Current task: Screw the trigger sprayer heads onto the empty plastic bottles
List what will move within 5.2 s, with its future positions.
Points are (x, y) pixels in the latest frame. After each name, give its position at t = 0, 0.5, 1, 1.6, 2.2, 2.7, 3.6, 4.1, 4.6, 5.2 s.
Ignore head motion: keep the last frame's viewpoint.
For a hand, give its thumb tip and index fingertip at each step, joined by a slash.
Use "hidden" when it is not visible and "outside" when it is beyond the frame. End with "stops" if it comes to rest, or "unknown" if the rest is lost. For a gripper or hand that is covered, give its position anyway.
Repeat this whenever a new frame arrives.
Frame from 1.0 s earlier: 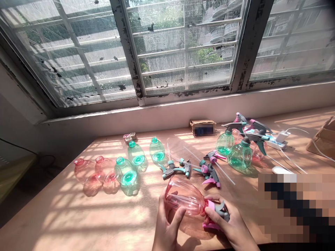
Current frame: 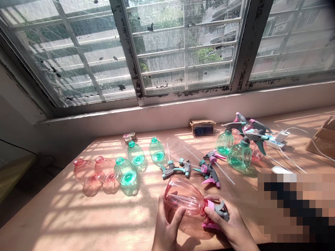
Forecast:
right hand: (206, 206)/(204, 202) (206, 206)/(204, 202) (205, 205)/(204, 202) (206, 206)/(204, 201) (206, 206)/(204, 202) (206, 206)/(204, 202) (209, 204)/(207, 200) (204, 211)/(205, 205) (210, 202)/(208, 199) (202, 215)/(201, 206)

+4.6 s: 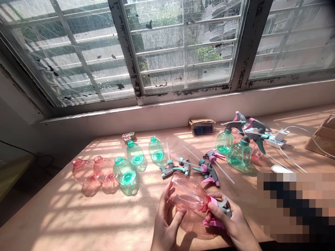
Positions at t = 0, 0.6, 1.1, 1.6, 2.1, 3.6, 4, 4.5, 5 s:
pink plastic bottle: (187, 193) (182, 199) (181, 200) (183, 203) (172, 195) hidden hidden (259, 161) (261, 159)
pink and grey sprayer head: (220, 208) (216, 212) (216, 213) (218, 213) (206, 198) hidden hidden (275, 142) (276, 143)
left hand: (181, 206)/(169, 186) (176, 204)/(167, 188) (175, 205)/(165, 188) (177, 209)/(162, 187) (162, 198)/(153, 185) (182, 205)/(187, 200) (181, 207)/(188, 202) (182, 208)/(188, 203) (184, 206)/(188, 201)
right hand: (210, 202)/(207, 199) (202, 215)/(201, 205) (203, 216)/(201, 205) (206, 212)/(202, 207) (215, 197)/(210, 193) unknown

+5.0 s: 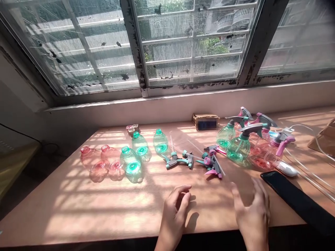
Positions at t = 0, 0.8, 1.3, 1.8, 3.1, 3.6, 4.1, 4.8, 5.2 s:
green plastic bottle: (130, 162) (140, 155) (147, 161) (152, 192) (168, 181) (166, 180) (169, 182) (167, 182) (173, 184)
teal and grey sprayer head: (186, 160) (186, 160) (186, 160) (191, 159) hidden (234, 188) (232, 188) (241, 189) (241, 191)
left hand: (189, 192)/(192, 189) (141, 155)/(131, 150) (153, 157)/(142, 149) (161, 191)/(145, 178) (173, 189)/(161, 170) (171, 188)/(157, 169) (171, 191)/(164, 173) (170, 190)/(161, 173) (171, 193)/(167, 174)
right hand: (234, 186)/(255, 175) (220, 190)/(226, 176) (188, 174)/(185, 157) (188, 168)/(188, 159) unknown

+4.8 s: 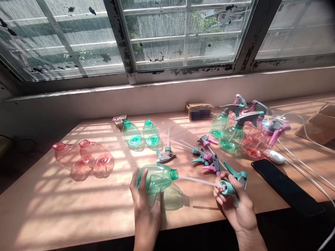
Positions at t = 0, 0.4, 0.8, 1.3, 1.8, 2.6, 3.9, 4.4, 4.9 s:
green plastic bottle: (157, 178) (162, 180) (163, 180) (171, 183) (174, 183) hidden (180, 182) stops
teal and grey sprayer head: (233, 183) (233, 186) (230, 186) (218, 190) (217, 195) (220, 189) (220, 189) (219, 191) (221, 188)
left hand: (159, 188)/(148, 170) (160, 190)/(155, 171) (162, 191)/(156, 171) (164, 186)/(164, 172) (172, 189)/(158, 170) unknown
right hand: (228, 176)/(222, 178) (226, 178)/(219, 180) (220, 179)/(214, 179) (206, 186)/(199, 189) (196, 192)/(198, 188) (199, 190)/(203, 189) (201, 187)/(202, 186) (198, 192)/(200, 187) (202, 187)/(203, 188)

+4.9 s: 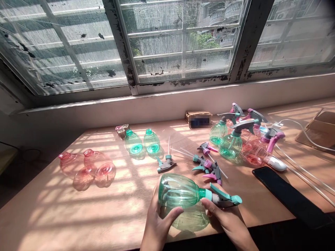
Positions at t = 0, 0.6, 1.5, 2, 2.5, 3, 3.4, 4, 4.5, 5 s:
right hand: (203, 196)/(204, 198) (200, 202)/(201, 197) (202, 200)/(200, 194) (202, 199)/(201, 194) (201, 199)/(200, 192) (200, 199)/(202, 195) stops

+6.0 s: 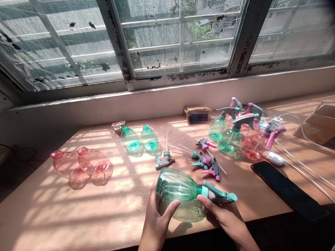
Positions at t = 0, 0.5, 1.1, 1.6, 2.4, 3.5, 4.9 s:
right hand: (198, 194)/(201, 195) (198, 194)/(200, 196) (198, 194)/(198, 186) (198, 195)/(198, 189) (198, 194)/(201, 200) (198, 193)/(199, 191) (198, 195)/(206, 209)

